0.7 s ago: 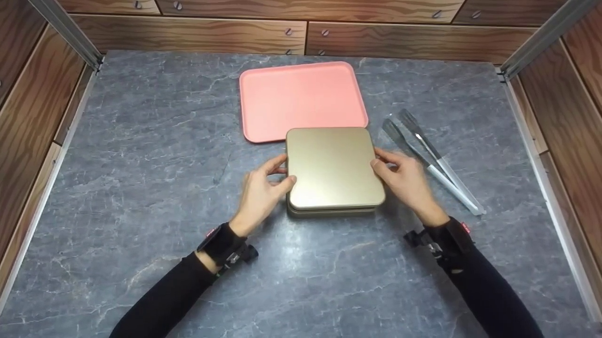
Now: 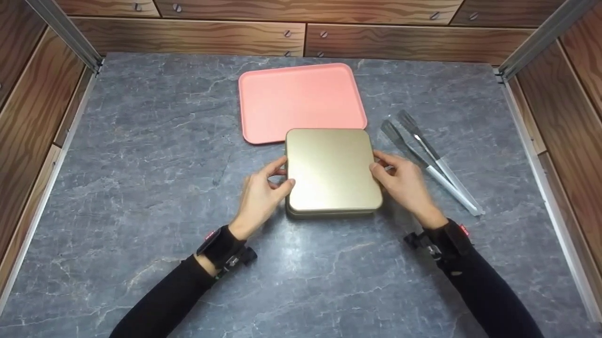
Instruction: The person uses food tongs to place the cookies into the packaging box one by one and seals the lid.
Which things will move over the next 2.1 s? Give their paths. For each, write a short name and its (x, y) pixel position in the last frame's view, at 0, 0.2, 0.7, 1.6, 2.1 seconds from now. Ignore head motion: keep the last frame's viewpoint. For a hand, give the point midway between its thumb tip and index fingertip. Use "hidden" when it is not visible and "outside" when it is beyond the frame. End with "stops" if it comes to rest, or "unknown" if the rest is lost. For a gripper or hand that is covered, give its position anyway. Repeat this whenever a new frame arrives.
right hand: (379, 162) (379, 164) (377, 166) (372, 173) (371, 172)

